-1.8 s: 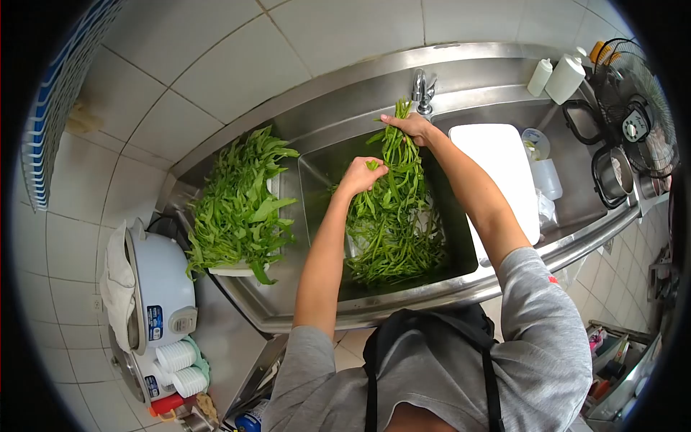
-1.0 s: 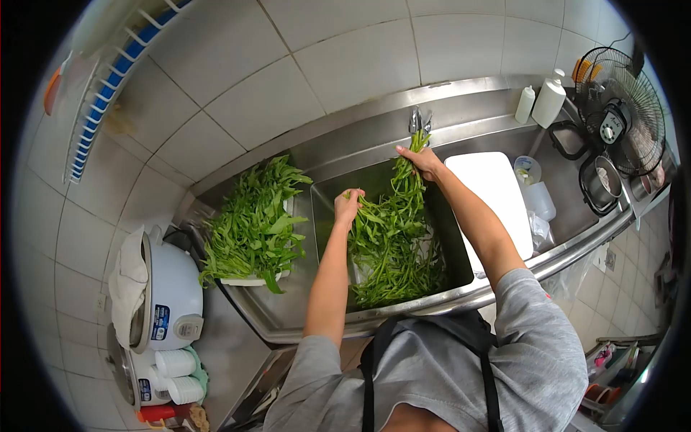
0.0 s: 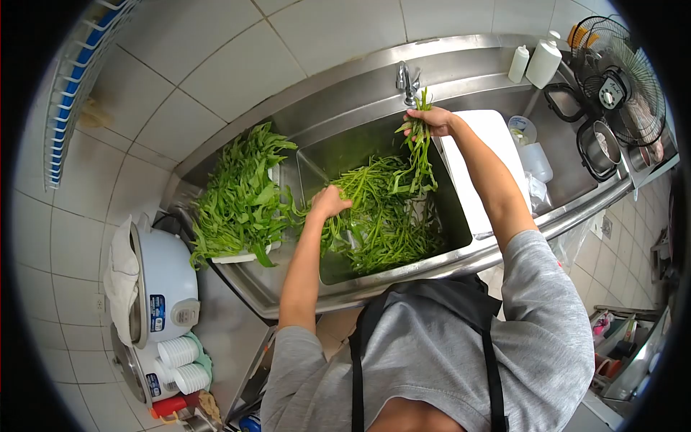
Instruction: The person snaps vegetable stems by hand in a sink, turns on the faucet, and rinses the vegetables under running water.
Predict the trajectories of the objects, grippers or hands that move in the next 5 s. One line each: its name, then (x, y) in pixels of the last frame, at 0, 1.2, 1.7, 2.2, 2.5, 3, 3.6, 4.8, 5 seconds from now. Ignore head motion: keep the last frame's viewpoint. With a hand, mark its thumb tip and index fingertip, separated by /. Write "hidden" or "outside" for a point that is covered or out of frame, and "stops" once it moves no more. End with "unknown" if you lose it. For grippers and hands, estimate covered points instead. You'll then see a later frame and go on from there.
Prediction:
bunch of green vegetable stems: (419, 146) (414, 152) (407, 154) (411, 160) (407, 163) (397, 200) (419, 187) (432, 184) (433, 183)
handful of leafy water spinach: (335, 221) (357, 201) (370, 195) (369, 195) (372, 195) (376, 220) (380, 216) (415, 208) (411, 211)
left hand: (350, 203)/(339, 192) (374, 175)/(368, 175) (391, 165)/(384, 165) (384, 166)/(380, 165) (382, 160)/(381, 163) (378, 186)/(379, 193) (380, 175)/(384, 182) (432, 183)/(427, 184) (426, 185)/(420, 187)
right hand: (407, 110)/(406, 119) (383, 124)/(395, 133) (380, 131)/(396, 143) (385, 135)/(396, 146) (388, 141)/(397, 149) (394, 186)/(399, 181) (416, 173)/(417, 174) (431, 181)/(433, 182) (432, 183)/(432, 187)

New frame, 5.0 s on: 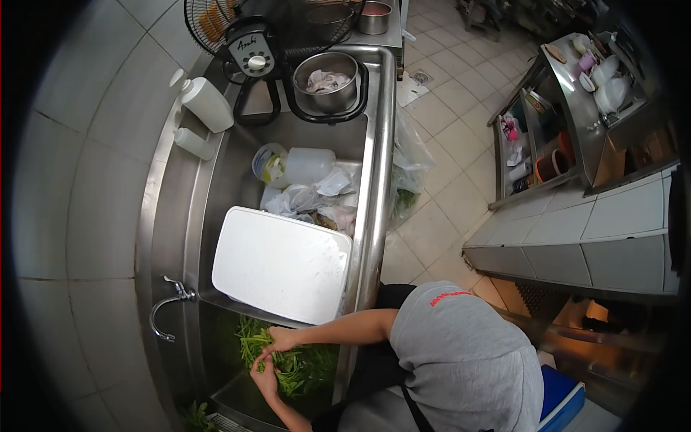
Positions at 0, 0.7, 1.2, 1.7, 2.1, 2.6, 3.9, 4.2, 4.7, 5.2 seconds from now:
bunch of green vegetable stems: (268, 348) (265, 349) (262, 350) (264, 351) (258, 352) (273, 270) hidden hidden hidden hidden
handful of leafy water spinach: (285, 378) (289, 377) (284, 401) (287, 391) (296, 390) (290, 363) (296, 431) outside (291, 416) (259, 367)
left hand: (267, 354)/(268, 355) (274, 361)/(273, 361) (268, 385)/(263, 382) (271, 374)/(272, 372) (282, 373)/(280, 372) (271, 336)/(272, 334) (264, 409)/(269, 416) (278, 414)/(282, 425) (259, 397)/(267, 406) (225, 356)/(233, 357)
right hand: (266, 354)/(271, 346) (275, 361)/(274, 353) (266, 353)/(268, 348) (234, 336)/(240, 343) (241, 352)/(252, 346) (244, 248)/(249, 257) (225, 318)/(228, 316) (290, 200)/(291, 197) (284, 207)/(289, 201) (177, 285)/(170, 283)

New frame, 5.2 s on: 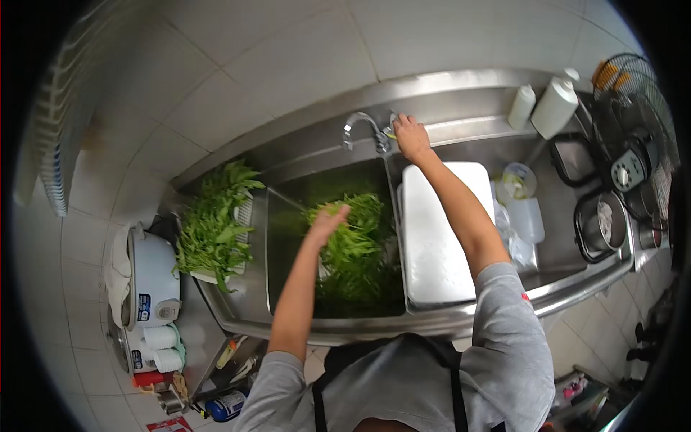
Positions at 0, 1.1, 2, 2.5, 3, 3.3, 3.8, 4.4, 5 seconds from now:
handful of leafy water spinach: (345, 243) (347, 256) (341, 218) (347, 215) (361, 207) (357, 195) (353, 206) (353, 216) (349, 200)
left hand: (347, 207)/(342, 212) (354, 227)/(353, 224) (375, 178)/(363, 172) (355, 180)/(365, 176) (369, 178)/(364, 173) (337, 188)/(343, 190) (340, 201)/(344, 205) (361, 200)/(354, 193) (341, 174)/(342, 174)
right hand: (401, 135)/(399, 127) (345, 181)/(355, 178) (345, 188)/(352, 174) (340, 202)/(337, 199) (369, 184)/(369, 194) (355, 183)/(369, 175) (346, 185)/(361, 179) (339, 185)/(347, 183) (363, 199)/(375, 204)

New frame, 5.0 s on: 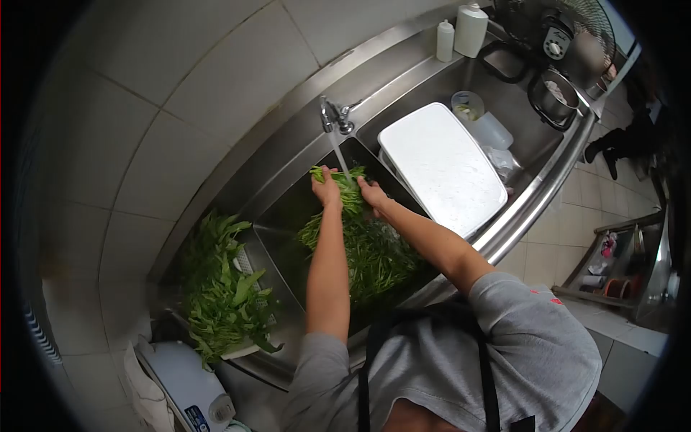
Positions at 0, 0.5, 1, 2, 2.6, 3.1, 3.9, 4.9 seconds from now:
handful of leafy water spinach: (343, 189) (359, 192) (364, 185) (205, 330) hidden hidden hidden hidden
small bunch of long green stems: hidden hidden hidden hidden hidden hidden (316, 217) (317, 181)
left hand: (325, 167)/(325, 168) (347, 175)/(347, 174) (364, 169)/(362, 168) (276, 273)/(277, 267) (299, 277)/(299, 272) (323, 275)/(321, 271) (321, 282)/(316, 279) (318, 215)/(313, 209)
right hand: (357, 180)/(367, 182) (340, 166)/(344, 163) (345, 90)/(339, 97) (199, 313)/(191, 324) (228, 328)/(214, 336) (295, 206)/(295, 204) (325, 216)/(320, 207) (299, 184)/(301, 184)

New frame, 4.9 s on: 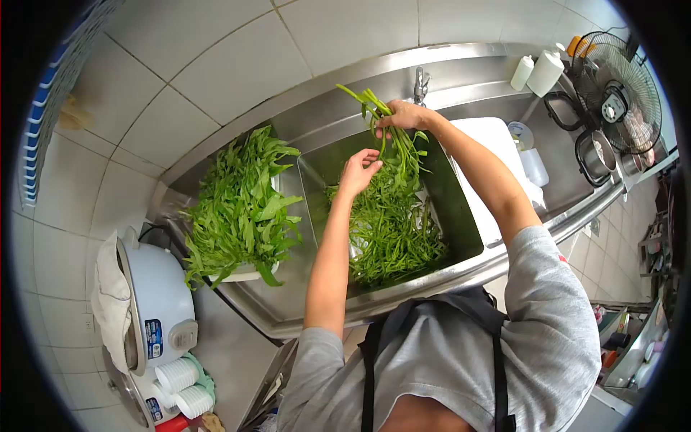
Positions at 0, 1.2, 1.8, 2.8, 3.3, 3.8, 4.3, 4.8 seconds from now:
small bunch of long green stems: (394, 130) (418, 153) (412, 158) (405, 163) (408, 168) (427, 163) (403, 157) (411, 161)
left hand: (379, 162)/(375, 156) (375, 176)/(374, 181) (363, 174)/(363, 180) (387, 192)/(387, 192) (390, 186)/(392, 190) (356, 217)/(354, 218) (394, 189)/(393, 188) (380, 192)/(381, 190)
right hand: (378, 125)/(378, 128) (389, 141)/(397, 148) (386, 147)/(396, 156) (382, 156)/(393, 164) (384, 154)/(398, 164) (407, 148)/(406, 153) (386, 141)/(389, 148) (390, 145)/(400, 153)

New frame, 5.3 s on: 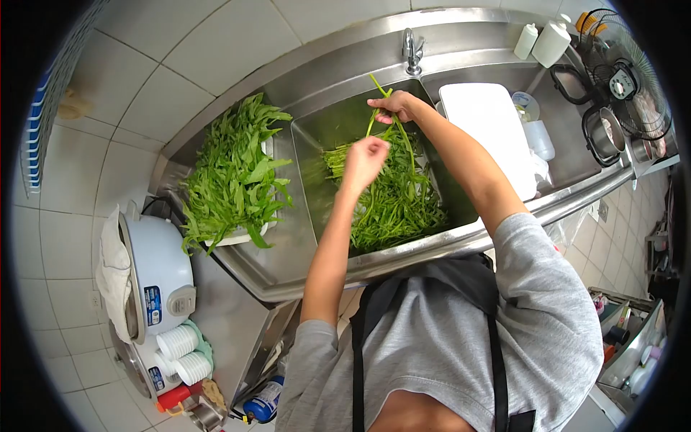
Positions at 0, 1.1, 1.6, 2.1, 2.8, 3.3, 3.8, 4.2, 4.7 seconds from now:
small bunch of long green stems: (393, 119) (387, 121) (389, 129) (399, 124) (404, 125) (389, 135) (378, 134) (379, 174) hidden
left hand: (387, 146)/(384, 147) (373, 157)/(374, 153) (363, 183)/(362, 169) (362, 162)/(359, 158) (378, 219)/(358, 221) (355, 182)/(354, 174) (372, 164)/(368, 163) (358, 190)/(353, 196) (348, 200)/(348, 201)
right hand: (366, 102)/(377, 112) (376, 94)/(389, 108) (381, 96)/(393, 105) (390, 96)/(402, 103) (399, 91)/(411, 101) (379, 104)/(392, 111) (367, 115)/(381, 125) (386, 155)/(386, 169) (401, 206)/(407, 198)

